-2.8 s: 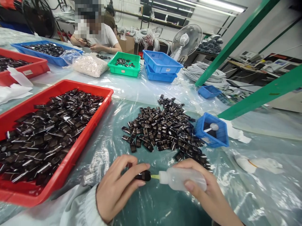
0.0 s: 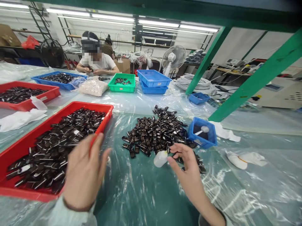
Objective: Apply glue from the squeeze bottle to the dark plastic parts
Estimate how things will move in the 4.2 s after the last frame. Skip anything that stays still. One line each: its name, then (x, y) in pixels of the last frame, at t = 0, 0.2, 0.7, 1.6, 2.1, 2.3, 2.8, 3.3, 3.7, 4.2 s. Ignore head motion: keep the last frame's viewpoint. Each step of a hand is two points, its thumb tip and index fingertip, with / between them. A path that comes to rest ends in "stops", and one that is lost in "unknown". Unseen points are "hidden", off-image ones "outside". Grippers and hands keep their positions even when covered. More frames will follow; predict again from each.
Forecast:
translucent glue squeeze bottle: (161, 158) (161, 157) (170, 154) (172, 166) (169, 170) (169, 171) (170, 173) (169, 173) stops
dark plastic part: (127, 147) (129, 146) (130, 165) (132, 162) (133, 166) (134, 167) (137, 175) (137, 178) (137, 178) (136, 175)
right hand: (170, 155)/(174, 146) (158, 161)/(160, 153) (165, 157)/(166, 150) (171, 168)/(166, 162) (167, 171)/(164, 165) (166, 172)/(163, 166) (173, 175)/(167, 167) (174, 174)/(167, 170) (173, 173)/(165, 168) (172, 177)/(165, 168)

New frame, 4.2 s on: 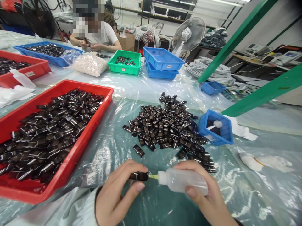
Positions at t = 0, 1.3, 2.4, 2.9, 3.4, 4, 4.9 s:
translucent glue squeeze bottle: (183, 181) (188, 180) (172, 157) (170, 155) stops
dark plastic part: (139, 176) (143, 176) (131, 156) (136, 162) (142, 171) (146, 180) hidden
left hand: (141, 179)/(147, 173) (142, 179)/(148, 170) (131, 159)/(139, 148) (136, 165)/(145, 157) (142, 173)/(150, 165) (144, 181)/(152, 176) (117, 149)/(120, 136)
right hand: (186, 185)/(175, 170) (192, 185)/(181, 170) (169, 161)/(169, 150) (155, 176)/(150, 174) (156, 178)/(151, 181) (155, 183)/(156, 182) (189, 157)/(193, 148)

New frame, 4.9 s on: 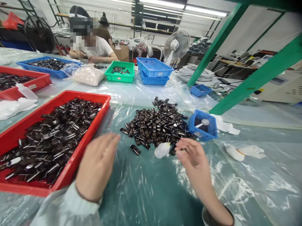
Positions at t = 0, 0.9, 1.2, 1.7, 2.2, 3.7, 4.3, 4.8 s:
translucent glue squeeze bottle: (162, 150) (165, 153) (163, 157) (168, 162) (173, 168) (171, 168) (169, 168) (171, 167)
dark plastic part: (135, 149) (133, 153) (130, 165) (132, 162) (133, 158) (138, 169) (138, 168) (140, 163)
left hand: (115, 148)/(117, 136) (137, 150)/(141, 157) (137, 159)/(130, 169) (137, 158)/(138, 166) (130, 150)/(136, 160) (143, 174)/(145, 165) (142, 172)/(144, 165) (135, 166)/(145, 157)
right hand: (176, 149)/(179, 141) (161, 155)/(160, 147) (160, 162)/(158, 151) (166, 164)/(163, 154) (170, 170)/(167, 162) (174, 169)/(167, 163) (173, 170)/(167, 162) (174, 170)/(170, 161)

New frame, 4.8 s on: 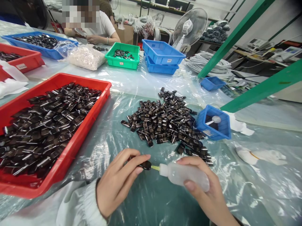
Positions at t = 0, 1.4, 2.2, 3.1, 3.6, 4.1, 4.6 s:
translucent glue squeeze bottle: (185, 175) (185, 173) (167, 152) stops
dark plastic part: (143, 164) (143, 165) (131, 150) (136, 156) (141, 167) (146, 176) hidden
left hand: (138, 166)/(150, 157) (138, 167)/(147, 157) (131, 153)/(135, 144) (135, 160)/(141, 150) (138, 170)/(146, 159) (142, 179)/(152, 169) unknown
right hand: (185, 177)/(179, 164) (188, 170)/(178, 161) (148, 170)/(139, 168) (147, 162)/(140, 166) (154, 166)/(153, 168) (149, 174)/(148, 168) (170, 153)/(177, 139)

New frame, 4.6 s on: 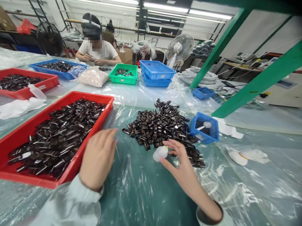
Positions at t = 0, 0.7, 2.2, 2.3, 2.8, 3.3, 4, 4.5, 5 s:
translucent glue squeeze bottle: (160, 153) (164, 152) (171, 162) (173, 163) (167, 166) (166, 164) (164, 163) (166, 160) (166, 160)
dark plastic part: (126, 131) (121, 143) (132, 157) (132, 157) (135, 165) (135, 166) (135, 165) (140, 160) (138, 161)
right hand: (163, 154)/(169, 142) (162, 156)/(164, 150) (173, 163)/(168, 157) (173, 164)/(168, 159) (168, 168)/(164, 164) (169, 168)/(163, 162) (170, 168)/(163, 162) (170, 165)/(166, 160) (171, 165)/(166, 160)

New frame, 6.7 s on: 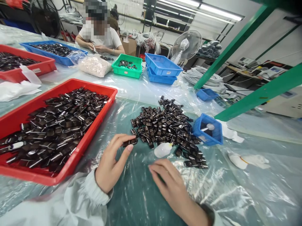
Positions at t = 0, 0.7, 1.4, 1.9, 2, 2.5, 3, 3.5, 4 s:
translucent glue squeeze bottle: (163, 149) (163, 149) (163, 149) (163, 149) (163, 149) (163, 149) (166, 148) (168, 151) (180, 162)
dark plastic part: (130, 142) (133, 147) (138, 155) (142, 159) (141, 159) hidden hidden hidden hidden
dark plastic part: (134, 132) (134, 132) (134, 132) (134, 132) (134, 132) (134, 132) (133, 139) (133, 158) (137, 151)
left hand: (131, 144)/(136, 138) (133, 149)/(140, 142) (135, 156)/(143, 148) (137, 160)/(144, 152) (137, 160)/(145, 153) (106, 133)/(103, 118) (140, 138)/(135, 138) (142, 152)/(133, 163) (139, 150)/(143, 152)
right hand: (156, 167)/(150, 167) (140, 149)/(134, 151) (150, 150)/(148, 155) (149, 153)/(146, 153) (147, 153)/(144, 154) (189, 151)/(187, 145) (162, 152)/(164, 145) (165, 153)/(164, 145) (180, 160)/(174, 153)

